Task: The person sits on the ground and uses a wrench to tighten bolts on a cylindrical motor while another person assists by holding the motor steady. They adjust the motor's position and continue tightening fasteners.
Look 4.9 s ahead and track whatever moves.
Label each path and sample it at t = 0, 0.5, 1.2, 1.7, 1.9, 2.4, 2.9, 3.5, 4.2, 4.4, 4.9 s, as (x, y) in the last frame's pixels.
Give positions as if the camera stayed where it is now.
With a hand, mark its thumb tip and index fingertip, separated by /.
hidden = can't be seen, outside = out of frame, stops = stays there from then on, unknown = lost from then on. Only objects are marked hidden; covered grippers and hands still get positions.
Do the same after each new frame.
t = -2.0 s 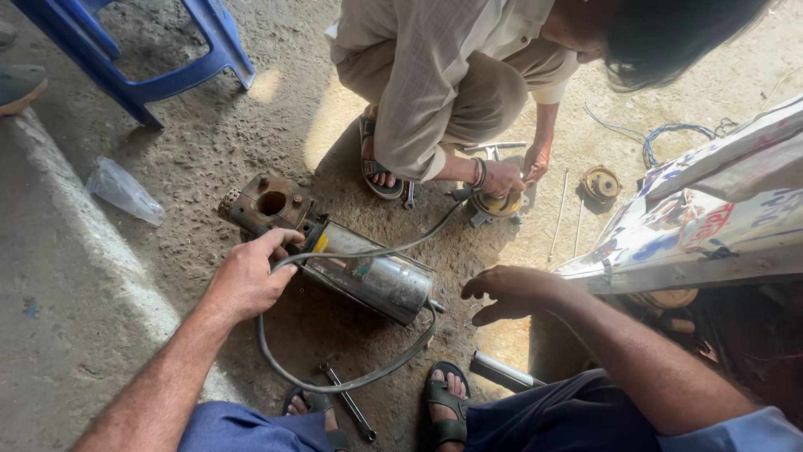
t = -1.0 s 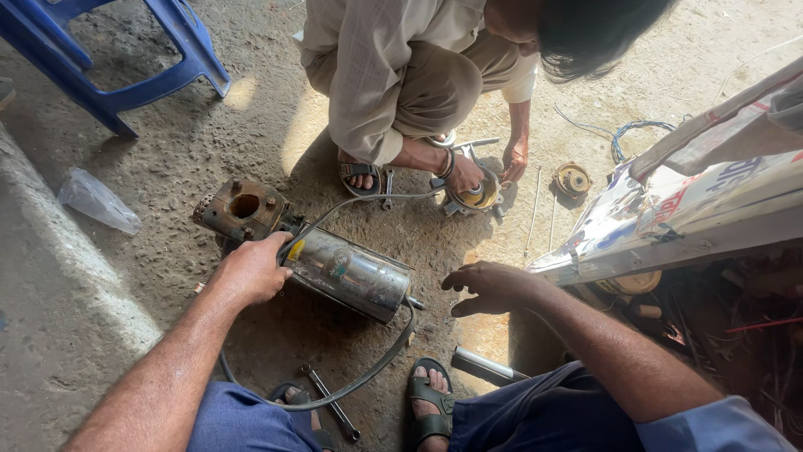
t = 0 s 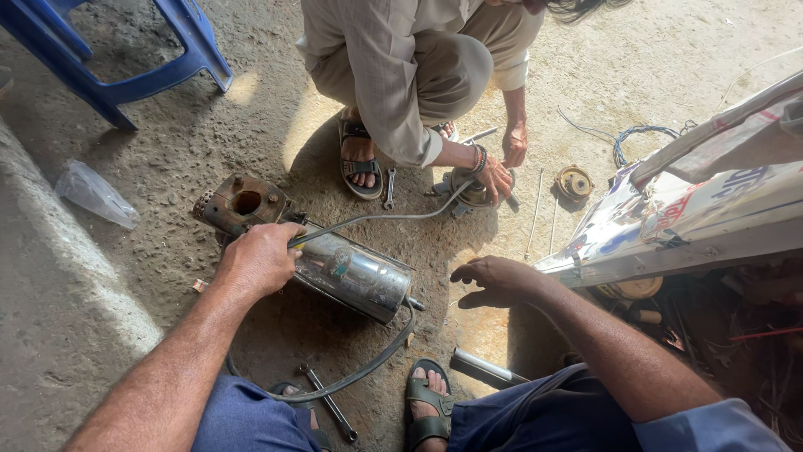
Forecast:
grey flat power cable: (294, 242) (295, 252) (395, 290) (396, 251) (438, 246) (489, 292) (468, 288) (477, 234) (492, 231) (486, 235) (470, 247)
left hand: (300, 254)/(302, 232) (299, 264)/(298, 240) (391, 295)/(396, 292) (410, 273)/(398, 232) (460, 277)/(436, 228) (485, 356)/(482, 350) (468, 344)/(460, 332) (463, 327)/(466, 313) (457, 348)/(459, 314) (457, 352)/(457, 317) (477, 324)/(457, 322)
right hand: (446, 310)/(441, 278) (446, 308)/(442, 274) (448, 275)/(461, 261) (415, 218)/(407, 205) (438, 195)/(442, 191) (482, 225)/(488, 227) (443, 252)/(462, 247) (461, 246)/(458, 247) (467, 250)/(472, 238) (466, 259)/(470, 248) (466, 240)/(453, 225)

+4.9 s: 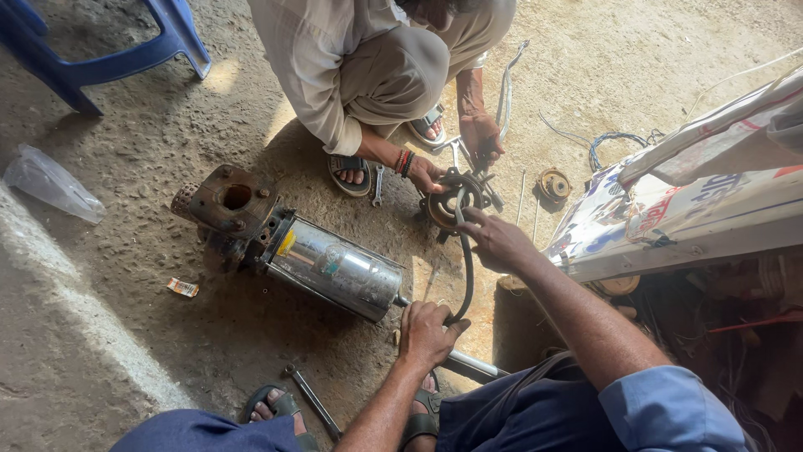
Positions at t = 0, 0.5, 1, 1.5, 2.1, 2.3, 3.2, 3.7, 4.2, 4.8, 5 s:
grey flat power cable: (465, 245) (459, 234) (454, 240) (424, 258) (472, 293) (483, 311) (486, 325) (491, 313) (534, 336) (557, 262) (552, 267)
round metal motor end cap: (457, 202) (474, 210) (479, 225) (482, 241) (519, 253) (519, 261) (500, 282) (524, 274) (523, 280) (498, 303) (485, 306)
left hand: (471, 321)/(449, 320) (462, 297)/(448, 319) (431, 272)/(434, 304) (419, 276)/(415, 254) (421, 273)/(426, 270) (418, 266)/(423, 268) (429, 273)/(442, 302) (438, 275)/(433, 301) (496, 311)/(474, 326) (482, 285)/(475, 307) (483, 293)/(471, 313)
right hand: (463, 237)/(450, 223) (493, 216)/(529, 184) (492, 222)/(516, 187) (507, 225)/(530, 208) (538, 229)/(578, 196) (531, 248)/(570, 218) (513, 262)/(550, 238) (541, 256)/(581, 235) (534, 267)/(574, 248) (495, 298)/(529, 279) (480, 311)/(516, 293)

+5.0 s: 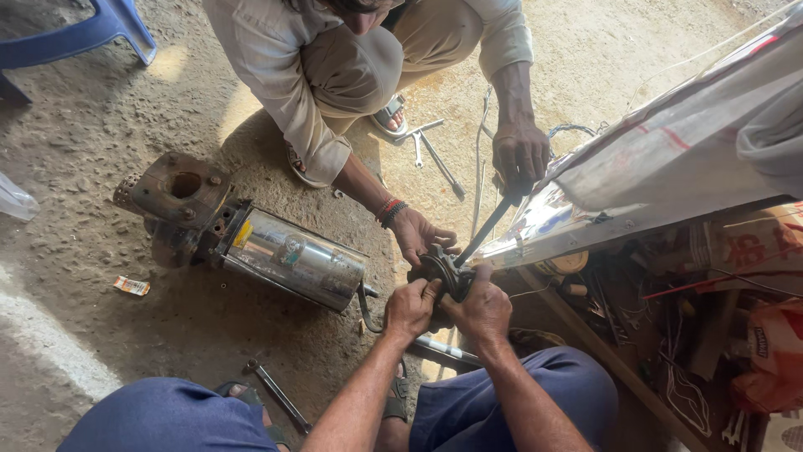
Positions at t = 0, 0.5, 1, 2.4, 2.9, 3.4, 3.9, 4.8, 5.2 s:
grey flat power cable: (483, 234) (487, 235) (508, 235) (526, 246) (520, 263) stops
round metal motor end cap: (439, 282) (439, 289) (422, 297) (429, 288) (412, 294) (427, 290) (433, 308) (436, 317) (424, 306)
left hand: (445, 276)/(435, 297) (418, 304)/(420, 294) (426, 294)/(422, 288) (445, 268)/(436, 260) (449, 300)/(441, 291) (370, 251)/(414, 278) (419, 300)/(423, 288) (433, 349)/(435, 322) (367, 290)/(374, 297)
right hand: (443, 295)/(476, 276) (442, 292)/(477, 280) (424, 309)/(451, 293) (451, 334)/(461, 318) (386, 283)/(407, 276) (413, 310)/(418, 289) (439, 341)/(424, 337) (423, 291)/(430, 279) (417, 315)/(450, 282)

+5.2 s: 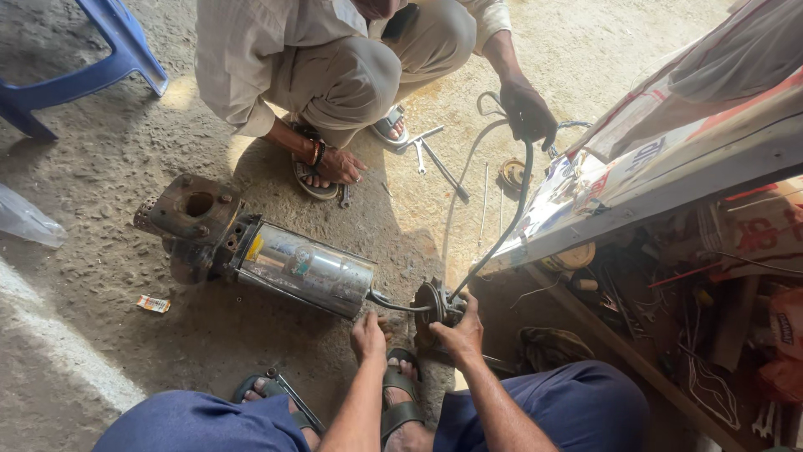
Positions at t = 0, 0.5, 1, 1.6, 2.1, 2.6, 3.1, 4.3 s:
grey flat power cable: (517, 216) (504, 221) (504, 230) (448, 229) (457, 225) (421, 205) (318, 156) (235, 221)
round metal motor end cap: (435, 310) (430, 325) (441, 330) (433, 335) (441, 327) (416, 316) (379, 294) (379, 303)
left hand: (379, 297)/(386, 304) (385, 287)/(381, 303) (381, 289)/(379, 300) (388, 289)/(398, 300) (439, 270)/(457, 281) (411, 261)/(422, 289) (325, 253)/(350, 276) (295, 226)/(301, 215)
right hand: (429, 319)/(460, 285) (414, 341)/(459, 305) (413, 335)/(434, 328) (410, 356)/(453, 326) (413, 339)/(462, 301) (389, 319)/(411, 302) (354, 307)/(399, 274) (359, 272)/(398, 262)

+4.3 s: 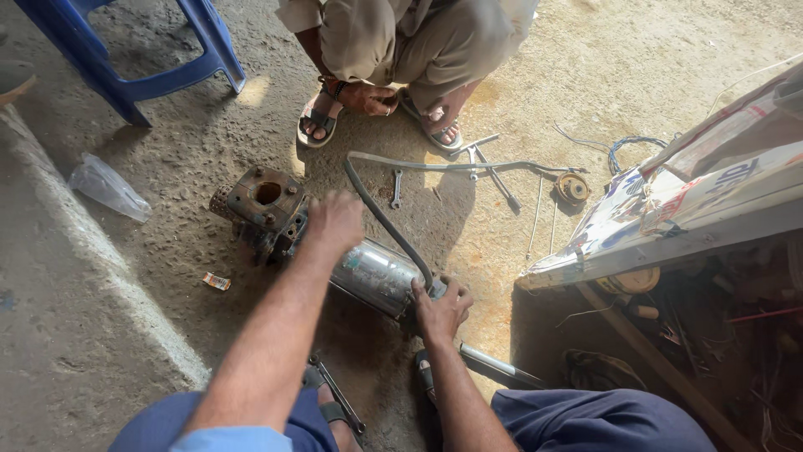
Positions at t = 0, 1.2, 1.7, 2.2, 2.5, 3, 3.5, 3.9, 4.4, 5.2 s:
steel cylindrical pump motor: (324, 251) (317, 245) (305, 240) (300, 240) (299, 243) (299, 241) (298, 239) (298, 240) (297, 238) (305, 236)
round metal motor end cap: (427, 305) (437, 318) (430, 321) (435, 323) (427, 326) (421, 318) (418, 315) (414, 315) stops
left hand: (353, 222)/(358, 213) (296, 231)/(299, 180) (285, 220)/(283, 164) (281, 218)/(281, 163) (283, 218)/(280, 165) (282, 221)/(281, 168) (277, 219)/(276, 167) (279, 220)/(278, 167) (285, 216)/(280, 162) (367, 298)/(363, 294)
right hand: (410, 273)/(448, 267) (444, 295)/(454, 282) (445, 296)/(423, 301) (453, 300)/(432, 298) (452, 298)/(426, 299) (439, 291)/(415, 287) (434, 288)/(424, 283) (432, 287)/(420, 283) (434, 282)/(427, 282) (434, 259)/(418, 276)

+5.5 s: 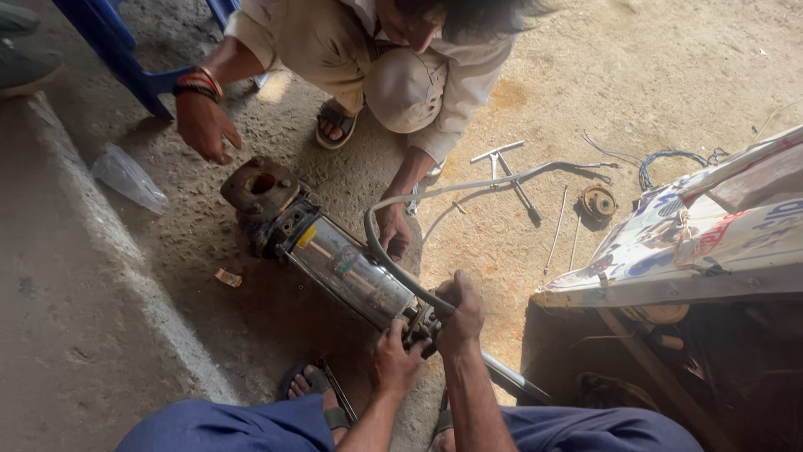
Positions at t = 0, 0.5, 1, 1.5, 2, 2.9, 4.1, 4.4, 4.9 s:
steel cylindrical pump motor: (317, 246) (317, 246) (323, 244) (323, 241) (322, 240) (317, 235) (322, 232) (321, 223) (325, 230)
round metal motor end cap: (425, 325) (427, 329) (430, 331) (431, 334) (433, 337) (422, 331) (421, 322) (429, 300) (429, 288)
left hand: (433, 335)/(409, 325) (381, 313)/(360, 326) (355, 297)/(375, 293) (385, 294)/(389, 293) (334, 309)/(376, 282) (328, 307)/(357, 290) (332, 308)/(363, 293) (340, 295)/(378, 274) (350, 282)/(360, 299)
right hand: (465, 270)/(446, 288) (475, 281)/(470, 288) (448, 292)/(431, 310) (451, 294)/(430, 297) (441, 301)/(433, 304) (429, 291)/(421, 290) (441, 282)/(425, 279) (444, 261)/(429, 262) (443, 252)/(431, 267)

